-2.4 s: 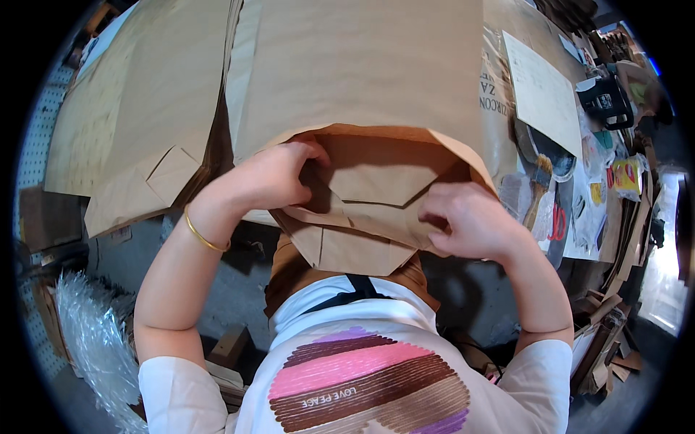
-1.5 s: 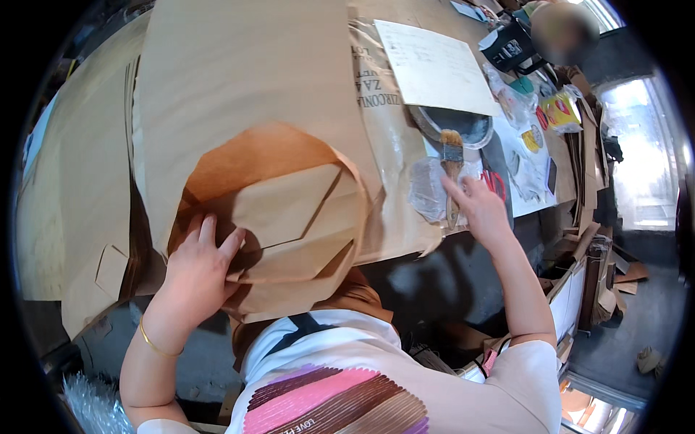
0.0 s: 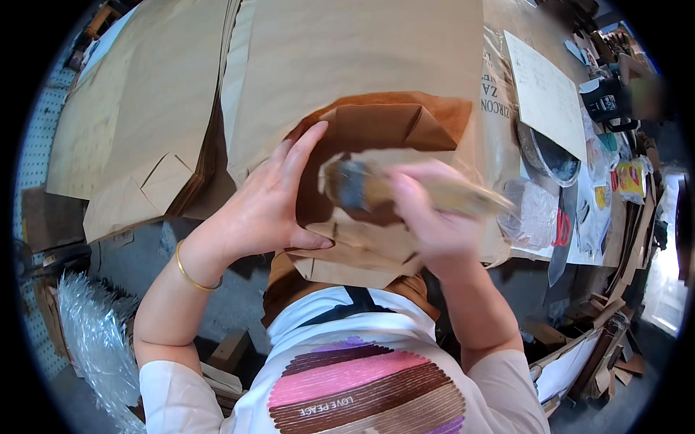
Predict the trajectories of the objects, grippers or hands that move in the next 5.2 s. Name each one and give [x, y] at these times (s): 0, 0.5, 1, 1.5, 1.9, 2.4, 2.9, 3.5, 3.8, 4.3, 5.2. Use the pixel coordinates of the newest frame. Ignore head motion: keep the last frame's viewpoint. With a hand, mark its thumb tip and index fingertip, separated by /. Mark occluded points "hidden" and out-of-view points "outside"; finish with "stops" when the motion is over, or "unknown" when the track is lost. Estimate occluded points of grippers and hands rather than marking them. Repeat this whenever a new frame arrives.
wooden-handled glue brush: [396, 189] [467, 176] [425, 212] [489, 176] [366, 184] [501, 159] [426, 118] [386, 233] [424, 265] [382, 311] [413, 293]
brown paper bag: [358, 71] [350, 78] [355, 76] [350, 77] [353, 82] [358, 77] [361, 84] [360, 89] [360, 91] [352, 95] [361, 109]
left hand: [324, 238]/[325, 124] [328, 232]/[331, 133] [316, 233]/[298, 196] [315, 191]/[306, 184] [322, 159]/[306, 154] [323, 160]/[325, 162] [286, 157]/[272, 111] [322, 189]/[328, 142] [323, 189]/[329, 141] [325, 178]/[330, 139] [320, 167]/[334, 145]
right hand: [412, 181]/[409, 181] [460, 171]/[458, 175] [431, 215]/[422, 195] [489, 175]/[486, 166] [365, 181]/[366, 185] [511, 172]/[498, 159] [458, 136]/[432, 115] [416, 216]/[397, 205] [427, 275]/[424, 260] [380, 304]/[373, 292] [416, 302]/[413, 288]

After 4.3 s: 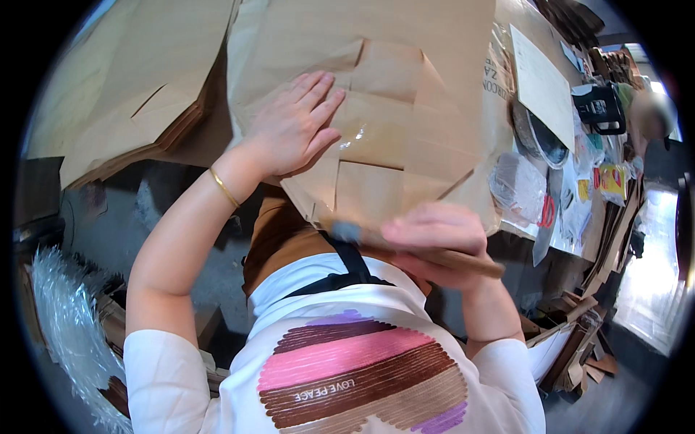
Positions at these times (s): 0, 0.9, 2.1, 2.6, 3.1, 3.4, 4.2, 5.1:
wooden-handled glue brush: [402, 243] [423, 238] [386, 40] [540, 172] stops
brown paper bag: [367, 49] [373, 63] [374, 21] [406, 32] [388, 34] stops
left hand: [328, 126]/[339, 88] [324, 115]/[342, 94] [323, 127]/[322, 105] [315, 122]/[318, 102] [294, 99]/[304, 90] [286, 135]/[309, 111] [301, 148]/[297, 144] [340, 168]/[355, 108]
right hand: [387, 249]/[383, 233] [417, 257]/[417, 239] [377, 46]/[378, 44] [536, 189]/[538, 171] [444, 136]/[442, 123] [448, 176]/[430, 144] [431, 174]/[437, 172] [356, 182]/[378, 119]

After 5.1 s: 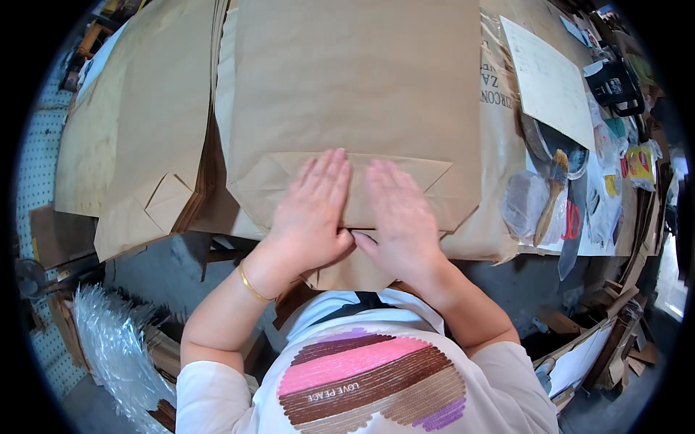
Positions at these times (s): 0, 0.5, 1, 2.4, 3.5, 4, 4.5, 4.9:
brown paper bag: [356, 87] [338, 34] [130, 116] [164, 100] stops
brown paper bag: [353, 277] [353, 277] [353, 277] [352, 86] [371, 85] [340, 89] [349, 96] [355, 93]
left hand: [342, 223]/[346, 162] [359, 179]/[353, 165] [119, 210]/[118, 187] [337, 219]/[330, 154] [295, 154]/[315, 129] [342, 108]/[338, 106] [357, 174]/[358, 170] [285, 206]/[297, 173]
right hand: [360, 234]/[370, 172] [428, 173]/[432, 139] [418, 154]/[411, 146] [356, 221]/[366, 164] [312, 154]/[325, 158] [379, 120]/[378, 108] [406, 229]/[419, 203] [458, 208]/[442, 176]

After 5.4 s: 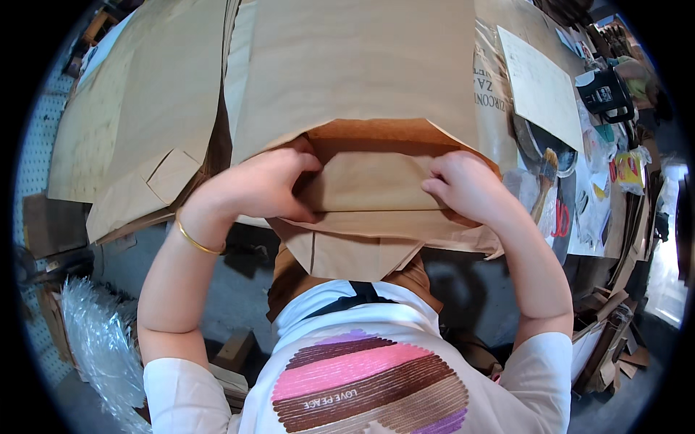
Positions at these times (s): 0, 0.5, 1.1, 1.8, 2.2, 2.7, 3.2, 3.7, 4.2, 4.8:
wooden-handled glue brush: [545, 184] [546, 192] [576, 161] [551, 204] [371, 191] [495, 202] [422, 174] [379, 184] [478, 179] [420, 117]
brown paper bag: [358, 76] [381, 73] [371, 71] [356, 72] [342, 82] [347, 80] [347, 80] [352, 87] [350, 78] [355, 90]
left hand: [306, 206]/[317, 175] [316, 226]/[323, 171] [298, 237]/[300, 182] [330, 236]/[326, 124] [334, 230]/[332, 130] [317, 228]/[311, 171] [316, 219]/[303, 200] [321, 164]/[309, 158] [319, 160]/[320, 159] [283, 149]/[287, 123]
right hand: [431, 192]/[438, 189] [542, 214]/[541, 199] [570, 160]/[569, 156] [583, 199]/[570, 194] [358, 181]/[358, 186] [485, 192]/[485, 192] [424, 177]/[417, 160] [374, 175]/[374, 182] [508, 176]/[498, 163] [453, 131]/[428, 112]

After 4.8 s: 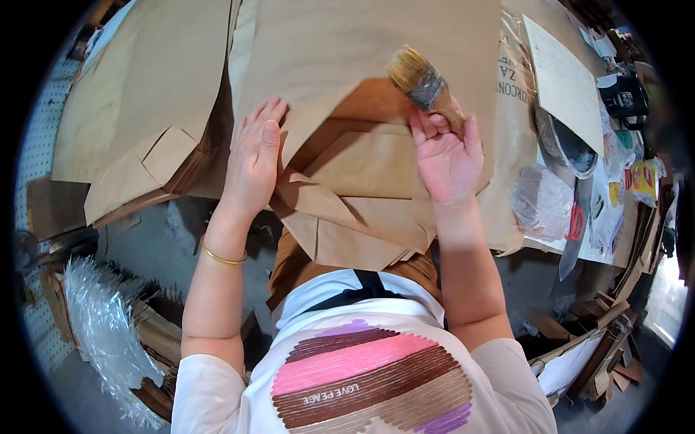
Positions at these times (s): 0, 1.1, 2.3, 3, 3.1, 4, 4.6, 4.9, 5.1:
wooden-handled glue brush: [440, 100] [450, 245] [400, 294] [496, 137] [472, 113] [518, 165] [563, 185] stops
brown paper bag: [369, 65] [373, 70] [371, 75] [372, 54] [374, 54] [383, 50] [380, 45] [373, 59] [380, 66]
left hand: [287, 125]/[293, 99] [333, 168]/[334, 118] [334, 146]/[344, 125] [327, 153]/[337, 131] [329, 153]/[340, 131] [323, 158]/[319, 141] [300, 118]/[308, 94] [292, 153]/[307, 136] [296, 194]/[324, 160]
right hand: [475, 118]/[449, 95] [445, 256]/[442, 241] [397, 305]/[387, 296] [484, 145]/[482, 138] [467, 107]/[465, 108] [525, 162]/[529, 136] [455, 135]/[455, 131] [463, 180]/[450, 156] [461, 212]/[433, 177]

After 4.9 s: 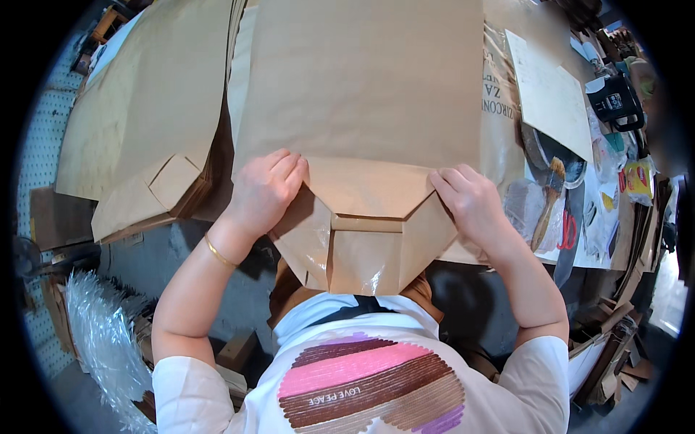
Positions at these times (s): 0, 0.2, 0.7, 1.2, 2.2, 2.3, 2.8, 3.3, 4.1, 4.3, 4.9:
brown paper bag: [362, 87] [367, 94] [363, 103] [364, 100] [357, 81] [363, 79] [355, 65] [134, 83] [171, 91] stops
brown paper bag: hidden hidden hidden [350, 260] [350, 260] [350, 260] [350, 260] [350, 260] [365, 81] [363, 87] [365, 94]
left hand: [288, 180]/[301, 163] [292, 217]/[317, 186] [296, 262]/[315, 235] [321, 183]/[301, 186] [341, 170]/[308, 109] [334, 170]/[303, 109] [379, 203]/[385, 166] [119, 173]/[124, 141] [301, 145]/[292, 121] [279, 148]/[277, 143] [312, 200]/[313, 153]
right hand: [450, 199]/[436, 177] [449, 231]/[420, 199] [424, 259]/[418, 237] [417, 201]/[432, 205] [363, 228]/[389, 165] [364, 228]/[391, 166] [428, 203]/[450, 159] [404, 188]/[401, 169] [422, 168]/[434, 153] [444, 168]/[447, 162] [378, 212]/[378, 163]

